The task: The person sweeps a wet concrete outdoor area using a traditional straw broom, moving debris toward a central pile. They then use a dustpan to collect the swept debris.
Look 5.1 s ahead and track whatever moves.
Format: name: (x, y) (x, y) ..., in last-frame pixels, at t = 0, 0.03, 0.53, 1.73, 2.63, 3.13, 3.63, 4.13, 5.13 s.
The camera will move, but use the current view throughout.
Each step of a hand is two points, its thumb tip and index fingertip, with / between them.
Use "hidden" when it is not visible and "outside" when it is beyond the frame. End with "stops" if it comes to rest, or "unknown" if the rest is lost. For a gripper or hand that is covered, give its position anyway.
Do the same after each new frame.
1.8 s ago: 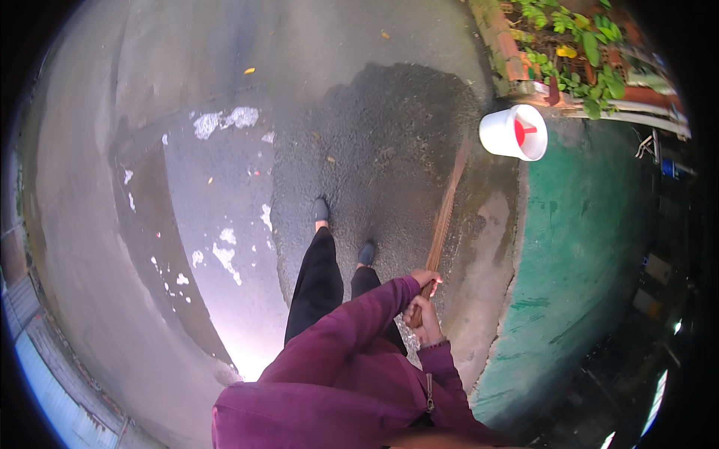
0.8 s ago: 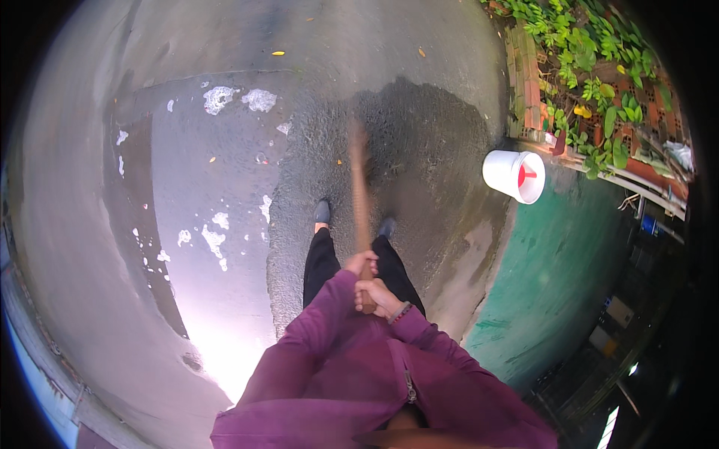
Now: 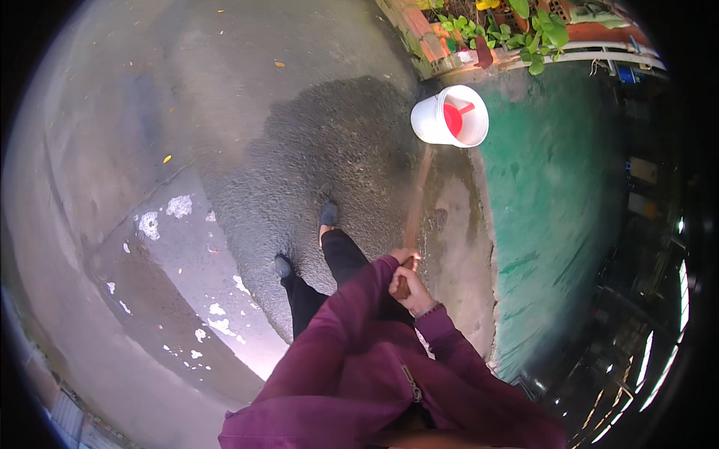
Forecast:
straw broom: (416, 213) (412, 203) (337, 118) (360, 25) outside outside outside outside outside
left hand: (412, 253)/(408, 258) (410, 246)/(405, 251) (373, 174)/(371, 176) (378, 62)/(376, 66) outside/(376, 2) outside outside outside outside
right hand: (388, 275)/(390, 276) (387, 265)/(389, 267) (387, 207)/(389, 210) (349, 61)/(352, 62) outside outside outside outside outside

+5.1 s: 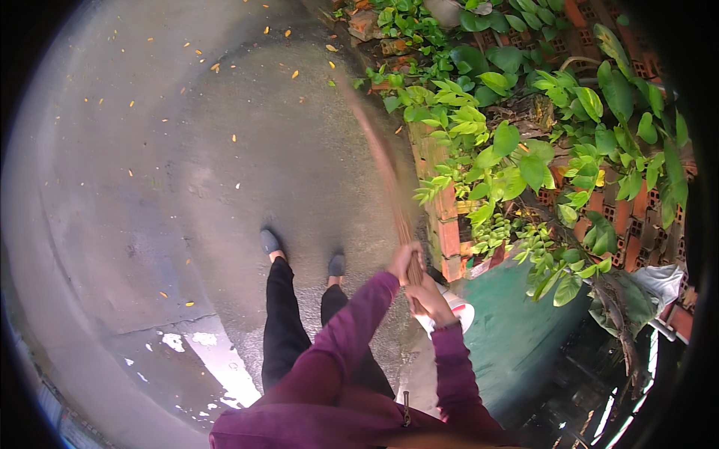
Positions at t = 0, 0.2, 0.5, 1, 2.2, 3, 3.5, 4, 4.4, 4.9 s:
straw broom: (392, 191) (385, 180) (395, 181) (235, 161) (276, 66) (243, 41) (190, 100) (297, 7) (261, 31) (266, 24)
left hand: (419, 247)/(416, 250) (399, 225)/(396, 229) (424, 239)/(422, 245) (289, 202)/(289, 201) (312, 142)/(311, 146) (289, 79)/(280, 83) (229, 128)/(229, 132) (324, 43)/(321, 47) (328, 58)/(321, 64) (314, 50)/(307, 55)
right hand: (405, 283)/(405, 270) (376, 260)/(376, 251) (412, 280)/(410, 269) (291, 247)/(293, 244) (285, 191)/(288, 191) (274, 106)/(275, 105) (219, 148)/(225, 148) (297, 62)/(298, 64) (326, 69)/(328, 69) (306, 68)/(307, 69)

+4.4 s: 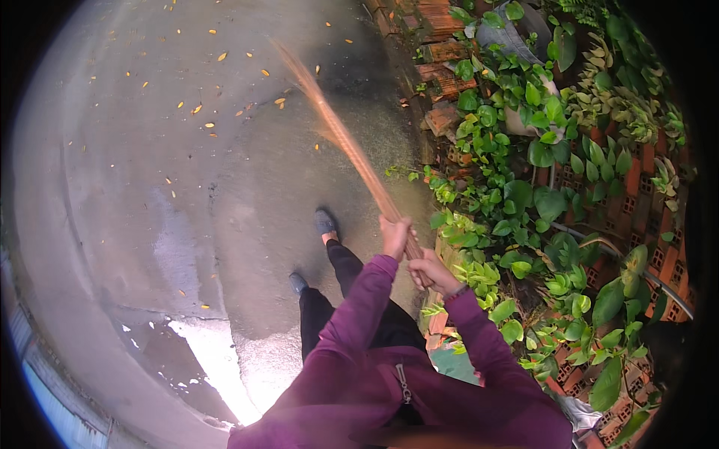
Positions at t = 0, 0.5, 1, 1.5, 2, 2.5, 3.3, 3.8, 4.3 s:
straw broom: (354, 155) (362, 151) (241, 189) (302, 154) (137, 237) (274, 345) (252, 368) (349, 367) (206, 422)
left hand: (407, 220)/(398, 216) (398, 210)/(389, 207) (267, 244)/(265, 243) (332, 217)/(330, 219) (191, 232)/(194, 232) (292, 309)/(294, 311) (281, 341)/(280, 341) (332, 350)/(335, 347) (219, 423)/(222, 421)
right hand: (404, 264)/(405, 258) (389, 255)/(389, 250) (251, 285)/(254, 285) (301, 254)/(302, 255) (209, 271)/(212, 266) (290, 335)/(294, 332) (315, 346)/(316, 337) (195, 327)/(199, 322) (200, 315)/(201, 312)

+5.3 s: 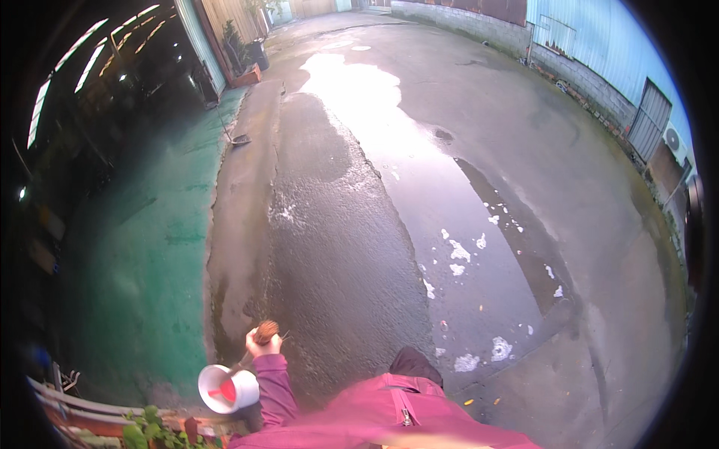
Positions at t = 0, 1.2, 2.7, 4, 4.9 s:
straw broom: (256, 346) (262, 155) (266, 80) (267, 59) (269, 50)
left hand: (250, 330)/(253, 330) (248, 154)/(252, 151) (257, 79)/(259, 80) (260, 58)/(262, 59) (266, 50)/(267, 50)
right hand: (482, 416)/(482, 418) (424, 213)/(425, 215) (358, 105)/(361, 106) (324, 63)/(326, 64) (314, 68)/(315, 69)

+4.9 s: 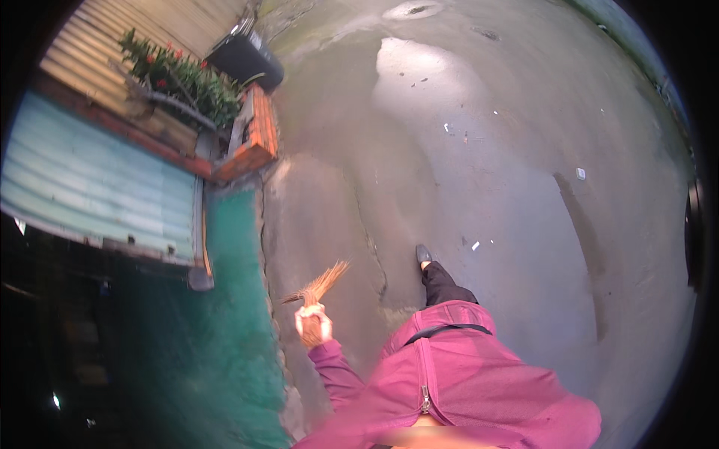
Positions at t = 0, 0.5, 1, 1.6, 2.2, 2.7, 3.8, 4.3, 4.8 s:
straw broom: (315, 294) (280, 154) (288, 87) (288, 53) (278, 71) (274, 61) (264, 61) (270, 53) (290, 55)
left hand: (301, 308)/(308, 305) (279, 176)/(289, 168) (293, 96)/(294, 98) (289, 57)/(290, 60) (288, 64)/(288, 69) (269, 65)/(269, 71) (269, 59)/(269, 61) (260, 58)/(263, 60) (292, 59)/(291, 61)
right hand: (525, 381)/(525, 378) (396, 92)/(394, 91) (469, 147)/(470, 145) (350, 22)/(350, 23) (328, 48)/(330, 50) (323, 41)/(324, 43) (306, 32)/(306, 34) (317, 45)/(319, 45) (307, 51)/(308, 53)

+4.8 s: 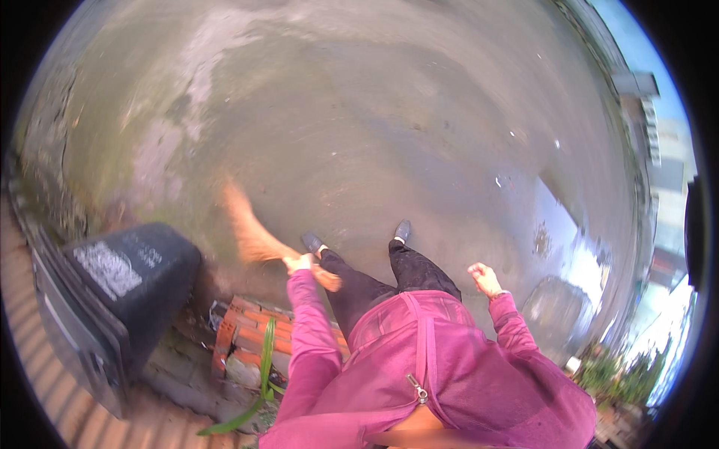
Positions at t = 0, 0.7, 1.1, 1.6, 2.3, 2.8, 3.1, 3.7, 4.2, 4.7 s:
straw broom: (267, 245) (414, 147) (365, 115) (521, 132) (518, 156) (536, 165) (543, 190) (546, 163) (535, 136) (559, 132)
left hand: (309, 259)/(293, 258) (415, 194)/(400, 176) (380, 138)/(378, 139) (512, 142)/(508, 141) (515, 187)/(513, 186) (535, 190)/(531, 188) (538, 219)/(536, 218) (539, 185)/(537, 181) (529, 162)/(525, 158) (557, 147)/(553, 144)
right hand: (473, 275)/(469, 273) (512, 275)/(510, 273) (511, 272)/(509, 272) (517, 154)/(507, 157) (531, 187)/(531, 190) (540, 196)/(537, 196) (551, 222)/(551, 225) (544, 188)/(543, 189) (545, 164)/(545, 166) (560, 142)/(560, 143)

